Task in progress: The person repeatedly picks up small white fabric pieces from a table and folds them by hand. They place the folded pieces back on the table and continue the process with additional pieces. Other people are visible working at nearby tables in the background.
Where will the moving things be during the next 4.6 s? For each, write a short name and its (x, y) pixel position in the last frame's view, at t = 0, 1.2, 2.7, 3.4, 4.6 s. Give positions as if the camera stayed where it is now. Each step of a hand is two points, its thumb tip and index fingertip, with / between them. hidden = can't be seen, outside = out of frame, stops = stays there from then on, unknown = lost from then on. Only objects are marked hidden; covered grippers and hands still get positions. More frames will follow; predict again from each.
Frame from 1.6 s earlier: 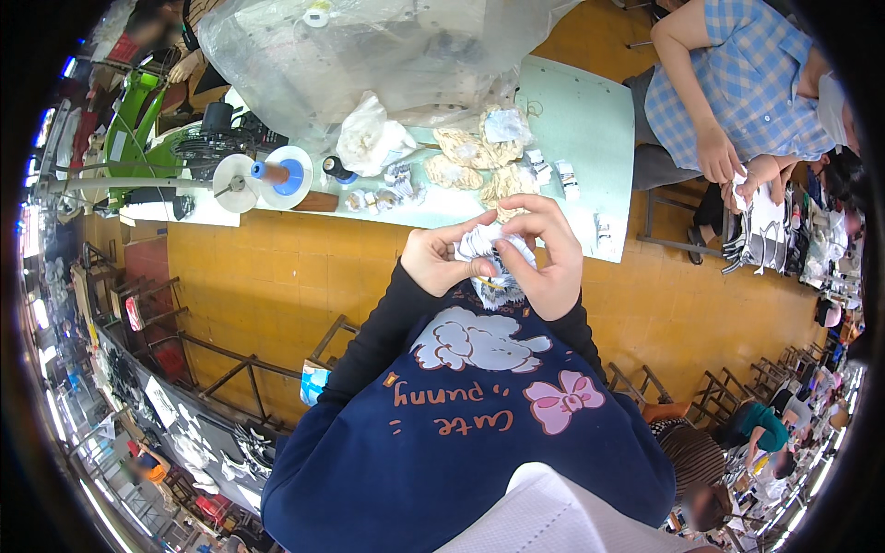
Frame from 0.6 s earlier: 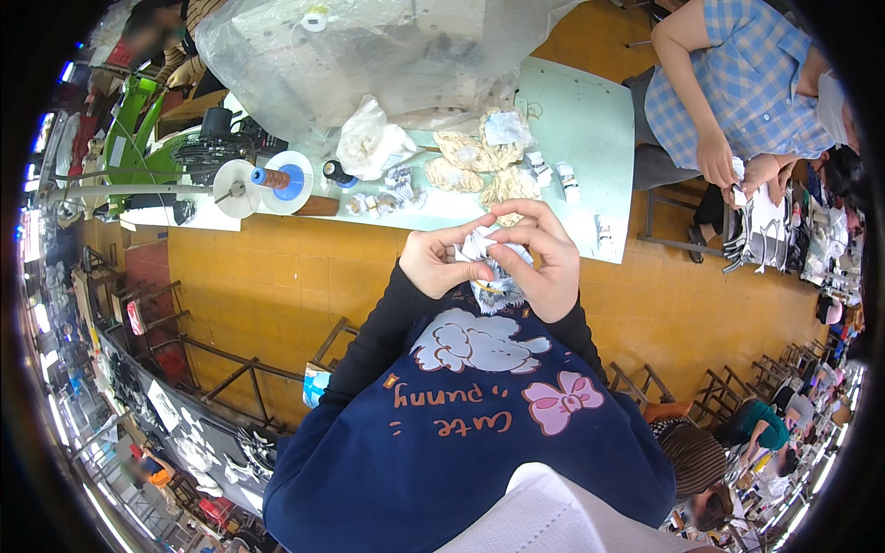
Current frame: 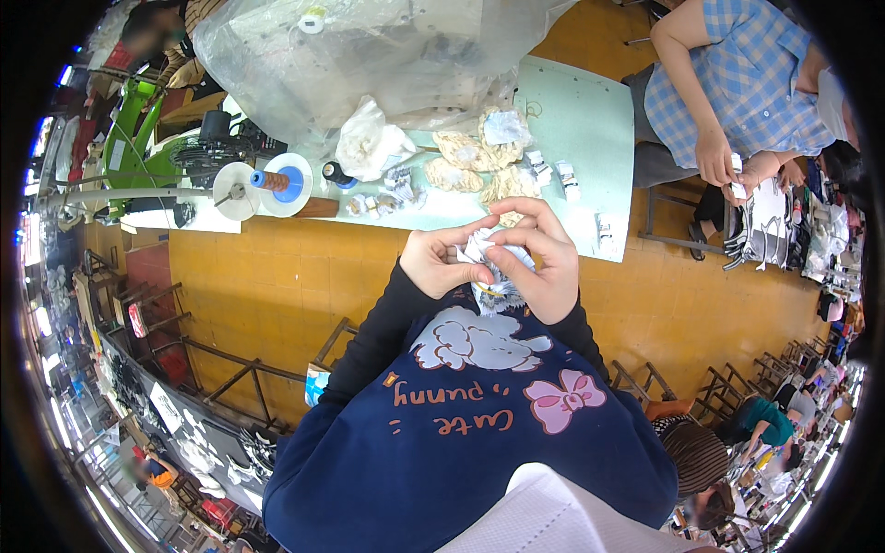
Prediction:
banded bundle of white fabric labels: (494, 264) (436, 203) (407, 188) stops
banded bundle of white fabric labels: (567, 180) (567, 180) (515, 181) (485, 214) (502, 219)
left hand: (488, 278)/(490, 222) (448, 207)/(420, 185) (501, 176)/(520, 169) (486, 247)/(500, 220) (513, 257)/(505, 194)
right hand: (491, 256)/(491, 242) (509, 236)/(513, 214) (506, 208)/(517, 168) (494, 234)/(502, 229) (508, 230)/(515, 196)

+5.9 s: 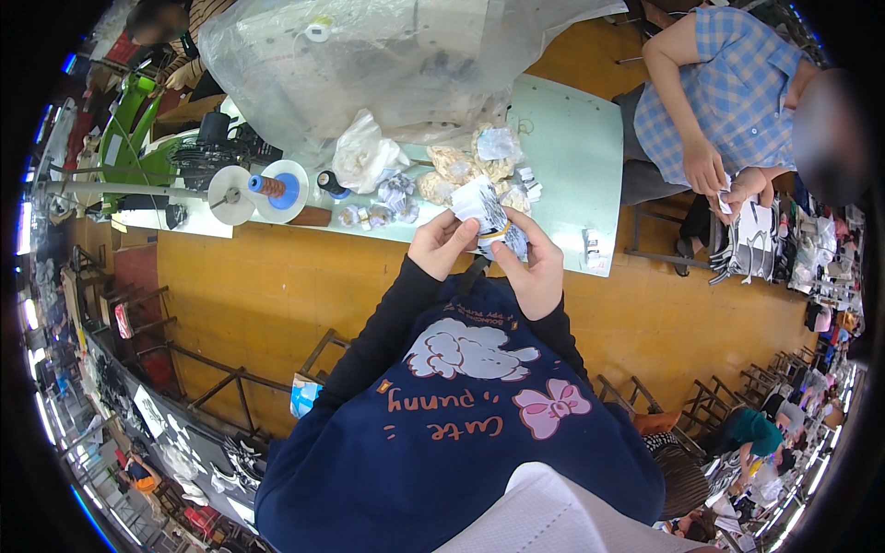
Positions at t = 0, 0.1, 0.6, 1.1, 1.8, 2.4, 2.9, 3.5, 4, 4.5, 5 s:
banded bundle of white fabric labels: (489, 221) (491, 222) (473, 227) (477, 228) (474, 229) (474, 238) stops
left hand: (470, 220)/(477, 218) (465, 218)/(475, 218) (476, 250)/(473, 218) (484, 244)/(483, 224) (480, 249)/(477, 224) (480, 261)/(477, 235) (481, 265)/(477, 237) (479, 263)/(475, 235) (482, 260)/(477, 231) (479, 259)/(474, 233) (476, 259)/(473, 239)
right hand: (494, 246)/(501, 213) (493, 246)/(501, 214) (497, 241)/(494, 216) (504, 232)/(494, 220) (507, 230)/(501, 207) (496, 243)/(500, 231) (496, 248)/(507, 226) (494, 239)/(500, 220) (504, 233)/(506, 208) (508, 238)/(496, 225) (485, 240)/(491, 227)

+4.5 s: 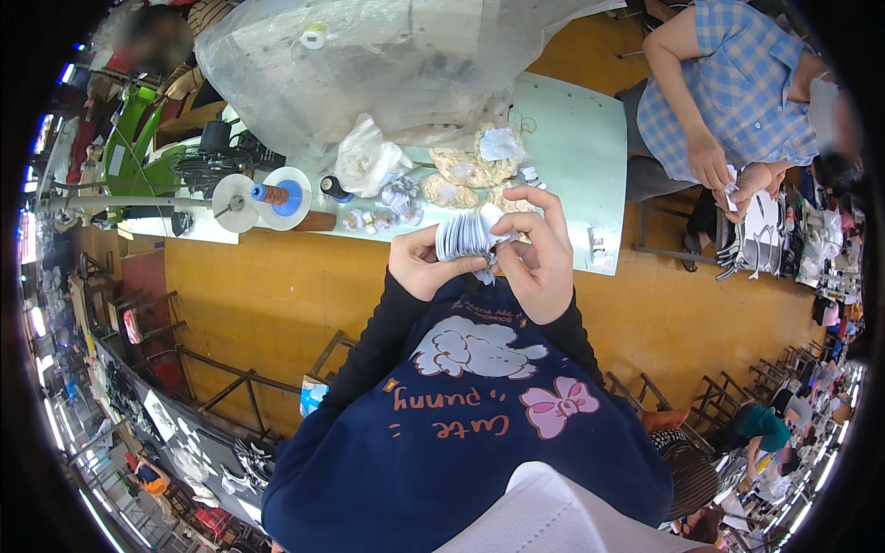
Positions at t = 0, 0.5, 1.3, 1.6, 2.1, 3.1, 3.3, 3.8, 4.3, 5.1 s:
left hand: (481, 264)/(475, 238) (478, 264)/(474, 244) (482, 278)/(479, 256) (480, 271)/(476, 248) stops
right hand: (509, 243)/(496, 231) (486, 246)/(491, 233) (503, 245)/(497, 241) (493, 254)/(491, 244) (497, 251)/(494, 245) (498, 238)/(504, 223) (501, 234)/(502, 223) (493, 245)/(494, 227) (501, 242)/(488, 222) (491, 247)/(497, 238)

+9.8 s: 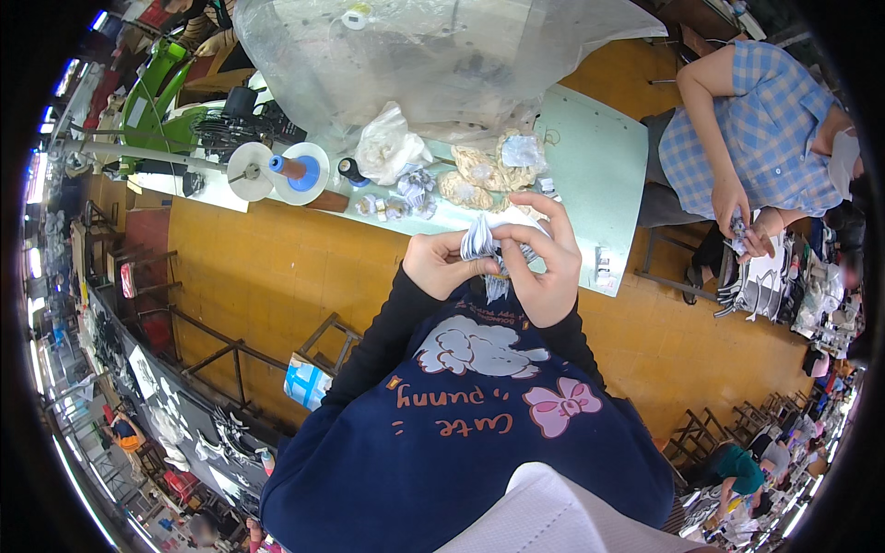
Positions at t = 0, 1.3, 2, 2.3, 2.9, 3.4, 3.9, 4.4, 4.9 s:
banded bundle of white fabric labels: (495, 247) (497, 256) (492, 268) (489, 267) (490, 265) (489, 267) (489, 269) (484, 275) (437, 213)
left hand: (494, 265)/(493, 246) (490, 267)/(490, 256) (490, 274)/(489, 266) (484, 276)/(484, 257) (484, 283)/(487, 260) (488, 285)/(484, 266) (483, 285)/(491, 259) (489, 287)/(493, 251) (448, 208)/(433, 207)
right hand: (505, 245)/(501, 233) (503, 241)/(511, 228) (495, 261)/(508, 236) (499, 256)/(491, 249) (495, 259)/(494, 252) (487, 271)/(490, 255) (493, 263)/(488, 247) (483, 267)/(492, 264) (537, 259)/(541, 243)

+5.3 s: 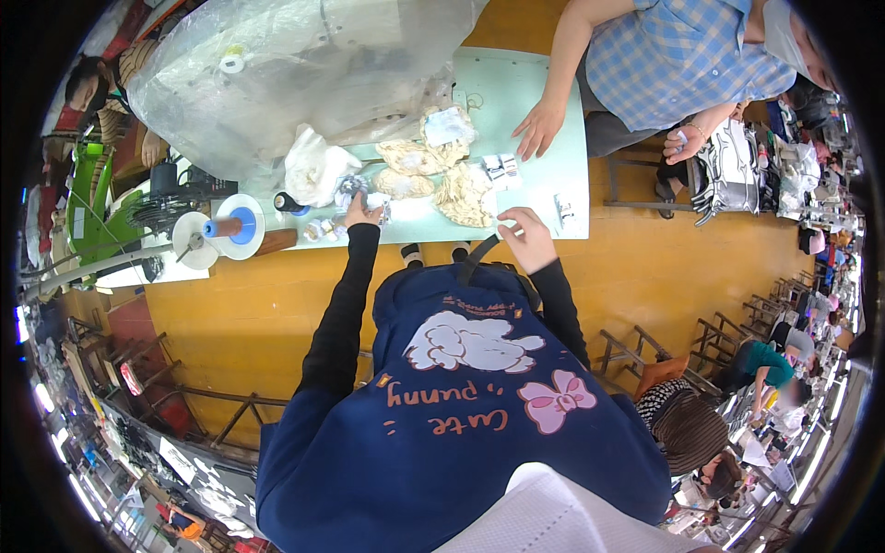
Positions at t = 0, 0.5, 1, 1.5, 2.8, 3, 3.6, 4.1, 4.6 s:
banded bundle of white fabric labels: (375, 207) (399, 232) (399, 232) hidden hidden hidden hidden hidden hidden
bundle of white labels with black print: (507, 170) (504, 169) (477, 189) (459, 232) (375, 265) (377, 267) (378, 300) (377, 305) (385, 303)
left hand: (381, 206)/(362, 193) (363, 268)/(356, 261) (464, 237)/(452, 203) (446, 227)/(442, 219) (421, 273)/(410, 234) (426, 271)/(411, 231) (416, 273)/(409, 254) (415, 278)/(405, 262) (417, 275)/(413, 256)
right hand: (501, 230)/(502, 219) (503, 173)/(516, 170) (490, 191)/(491, 176) (471, 232)/(473, 203) (429, 258)/(420, 245) (427, 252)/(424, 232) (438, 277)/(435, 238) (433, 289)/(428, 263) (438, 277)/(427, 259)

